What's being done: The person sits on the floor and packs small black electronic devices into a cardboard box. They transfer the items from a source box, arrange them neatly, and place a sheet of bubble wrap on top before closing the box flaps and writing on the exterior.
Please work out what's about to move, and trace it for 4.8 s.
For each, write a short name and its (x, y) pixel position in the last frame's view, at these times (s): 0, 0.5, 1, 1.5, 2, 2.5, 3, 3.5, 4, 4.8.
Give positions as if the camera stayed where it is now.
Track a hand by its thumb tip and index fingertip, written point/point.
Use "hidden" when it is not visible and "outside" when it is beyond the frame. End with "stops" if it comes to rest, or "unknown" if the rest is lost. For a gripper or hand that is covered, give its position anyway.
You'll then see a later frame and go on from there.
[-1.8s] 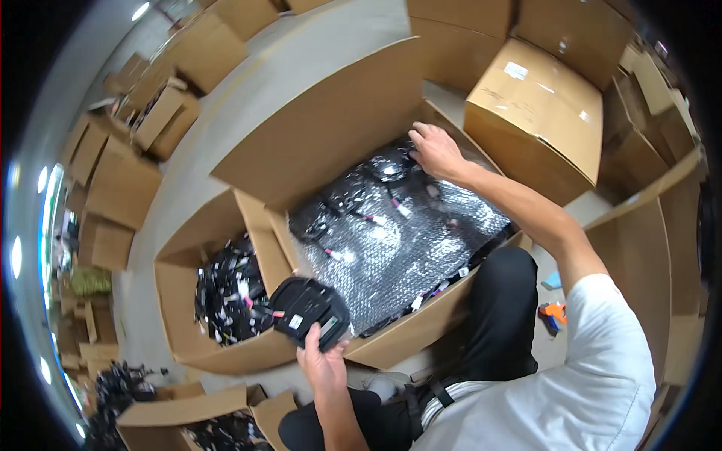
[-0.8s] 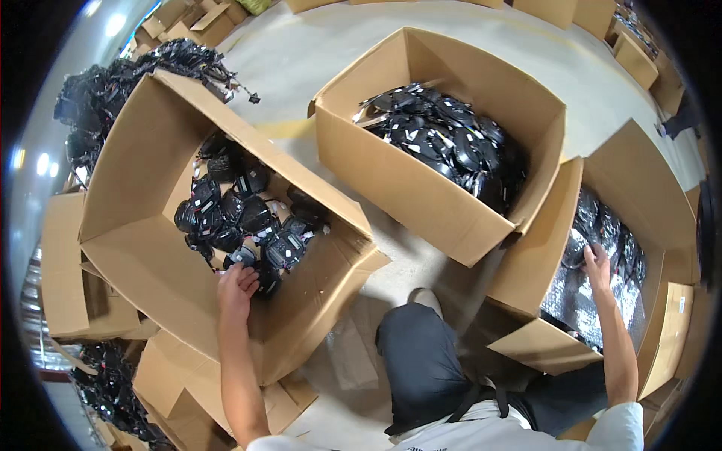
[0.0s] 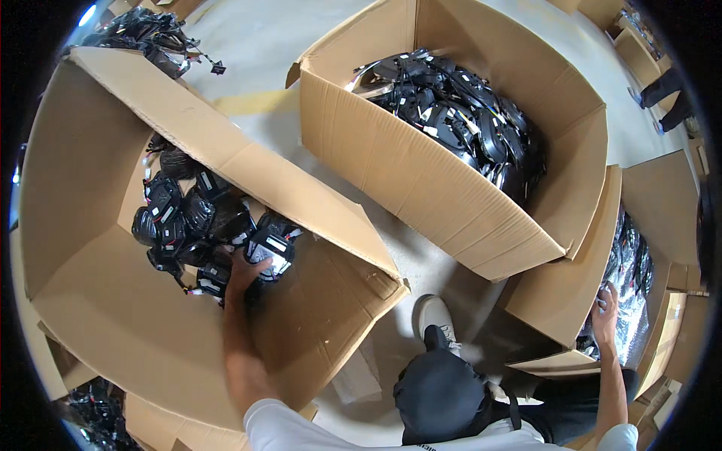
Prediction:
black plastic-wrapped device: (271, 250) (244, 237) (619, 320) (606, 269) (614, 276) (623, 284) stops
black plastic-wrapped device: hidden (248, 271) (582, 347) (596, 280) (657, 321) (630, 288) (631, 291) (633, 294) stops
black plastic-wrapped device: hidden hidden hidden hidden hidden (296, 253) (285, 208) (278, 236) (258, 206) (346, 287)
black plastic-wrapped device: hidden hidden hidden hidden hidden hidden hidden hidden (226, 240) (283, 314)
left hand: (263, 258)/(246, 244) (229, 252)/(226, 234) (572, 373)/(622, 353) (601, 291)/(606, 254) (662, 332)/(643, 288) (183, 283)/(187, 275) (294, 205)/(277, 206) (272, 204)/(280, 203) (212, 266)/(222, 234) (262, 332)/(304, 289)
right hand: (594, 303)/(599, 290) (626, 295)/(628, 286) (630, 407)/(648, 316) (628, 272)/(619, 269) (641, 333)/(658, 317) (632, 300)/(638, 298) (605, 324)/(615, 312) (601, 322)/(602, 316) (608, 326)/(613, 318) (359, 326)/(340, 247)

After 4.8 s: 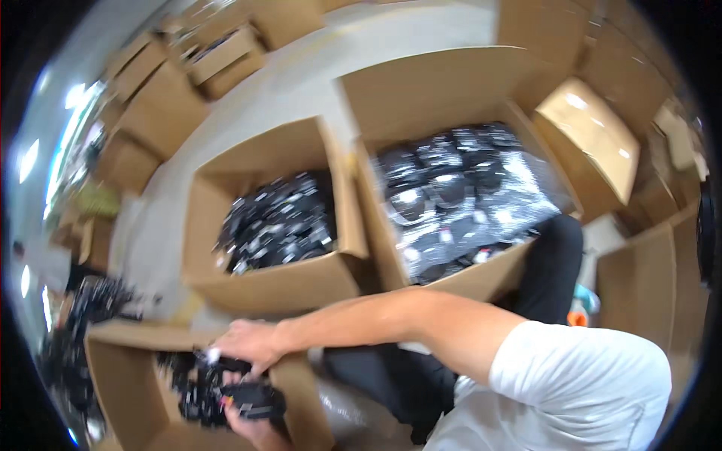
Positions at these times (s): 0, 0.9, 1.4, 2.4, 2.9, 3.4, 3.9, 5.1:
black plastic-wrapped device: (231, 363) (524, 165) (526, 164) (526, 164) (526, 164) (526, 164) (526, 164) hidden
black plastic-wrapped device: (254, 400) (354, 255) (465, 176) (440, 255) (430, 258) stops
black plastic-wrapped device: hidden hidden hidden (244, 366) (244, 366) (244, 366) (244, 366) (260, 378)
left hand: (227, 403)/(232, 376) (325, 263)/(332, 243) (288, 250)/(321, 230) (272, 410)/(249, 404) (267, 402)/(251, 394) (231, 417)/(231, 412) (225, 381)/(226, 376) (269, 371)/(265, 369)
right hand: (255, 377)/(216, 350) (514, 164)/(519, 136) (461, 200)/(458, 176) (464, 231)/(465, 216) (456, 232)/(463, 220) (449, 237)/(453, 223) (348, 305)/(334, 296) (415, 258)/(409, 256)

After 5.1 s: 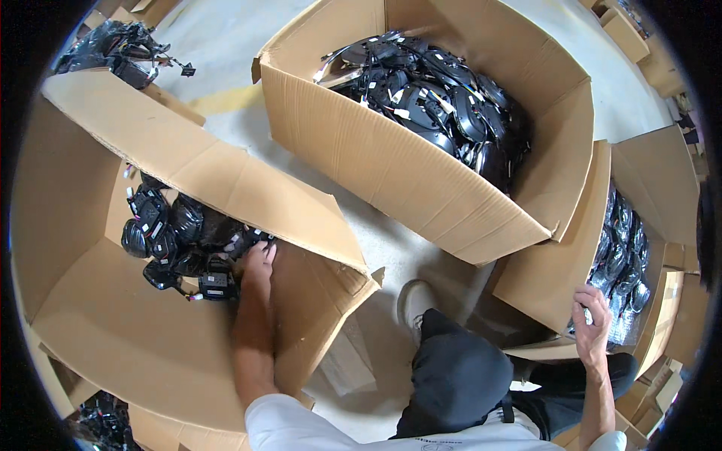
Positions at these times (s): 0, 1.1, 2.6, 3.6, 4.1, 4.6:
black plastic-wrapped device: (255, 240) (665, 251) (601, 320) stops
black plastic-wrapped device: hidden hidden (656, 308) (623, 337) hidden hidden
black plastic-wrapped device: hidden hidden hidden (251, 278) (402, 339) (664, 362)
left hand: (271, 237)/(266, 231) (247, 207)/(243, 205) (536, 342)/(534, 268) (258, 280)/(247, 269) (175, 384)/(151, 333) (651, 365)/(652, 335)
right hand: (580, 305)/(581, 300) (671, 270)/(672, 250) (643, 330)/(657, 304) (626, 323)/(630, 329) (644, 320)/(628, 309) (672, 361)/(668, 338)

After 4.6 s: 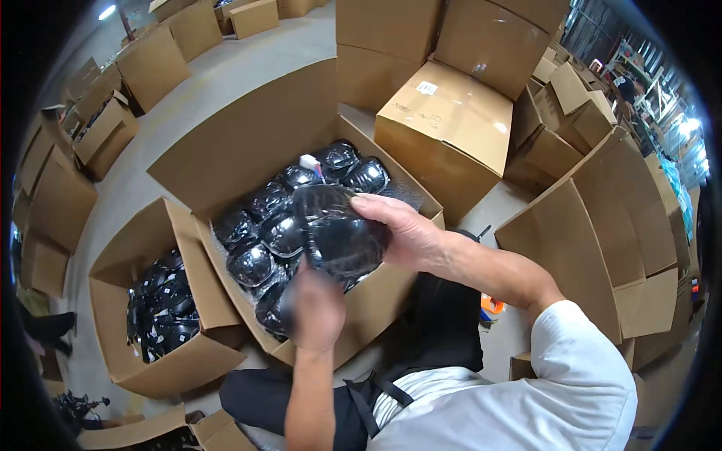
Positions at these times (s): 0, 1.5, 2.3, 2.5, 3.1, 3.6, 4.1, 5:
black plastic-wrapped device: (340, 230) (368, 240) (359, 242) (359, 242) (359, 242) (359, 242) (359, 242) hidden
clear bubble wrap sheet: hidden hidden (300, 446) (286, 444) outside (163, 357) (266, 162) (314, 221)
left hand: (299, 283)/(319, 236) (292, 381)/(289, 373) (339, 445)/(341, 445) outside unknown
right hand: (356, 201)/(333, 204) (392, 245)/(372, 224) (378, 205)/(379, 200) (384, 204)/(382, 196) outside (195, 290)/(182, 276) (377, 163)/(366, 152) (419, 218)/(418, 215)

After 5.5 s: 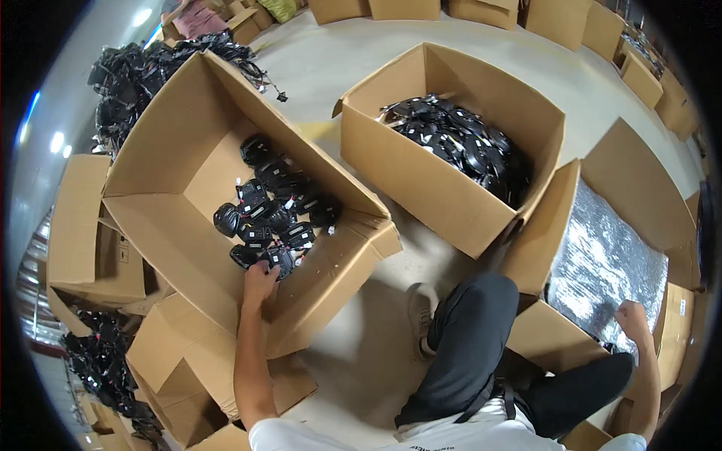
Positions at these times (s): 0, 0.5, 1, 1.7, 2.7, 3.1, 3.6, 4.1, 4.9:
black plastic-wrapped device: hidden (249, 199) (249, 198) (266, 195) (575, 204) (586, 205) stops
black plastic-wrapped device: hidden hidden hidden (261, 255) (512, 203) (545, 234) (616, 221) (617, 239) hidden
black plastic-wrapped device: hidden hidden hidden hidden hidden hidden hidden (269, 260) (256, 210)
left hand: (278, 271)/(269, 268) (295, 218)/(266, 207) (266, 201)/(247, 201) (244, 228)/(247, 211) (521, 186)/(523, 172) (564, 208)/(565, 196) (397, 144)/(400, 136) (277, 252)/(270, 241) (249, 222)/(245, 221)
right hand: (618, 314)/(622, 314) (597, 327)/(599, 327) (603, 329)/(604, 337) (583, 263)/(582, 251) (585, 212)/(590, 216) (593, 234)/(557, 218) (632, 213)/(624, 216) (620, 243)/(627, 248) (593, 231)/(593, 225)

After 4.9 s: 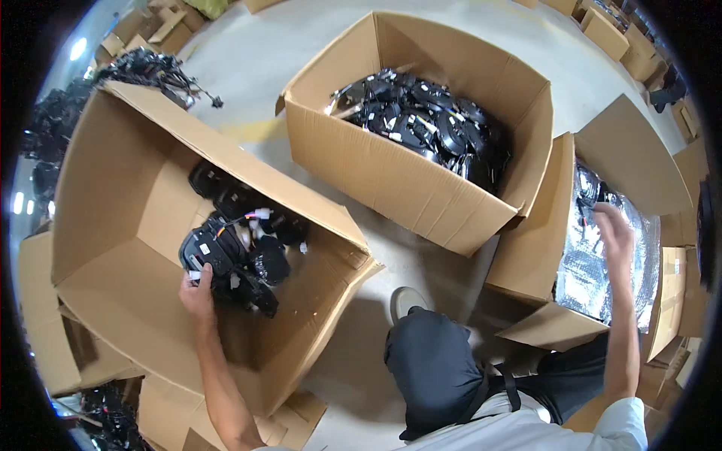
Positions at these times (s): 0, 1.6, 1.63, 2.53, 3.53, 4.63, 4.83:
black plastic-wrapped device: (210, 253) (642, 233) (644, 233) (661, 243) (664, 247) hidden hidden
black plastic-wrapped device: hidden (598, 294) (598, 294) (598, 294) (600, 238) hidden hidden
left hand: (207, 265)/(203, 264) (582, 220)/(589, 224) (584, 221)/(591, 225) (635, 235)/(630, 216) (609, 362)/(617, 338) (303, 305)/(301, 296) (238, 288)/(235, 284)
right hand: (599, 218)/(597, 210) (640, 227)/(651, 230) (642, 225)/(648, 222) (653, 231)/(655, 228) (615, 231)/(607, 224) (639, 228)/(646, 220) (644, 239)/(649, 231)

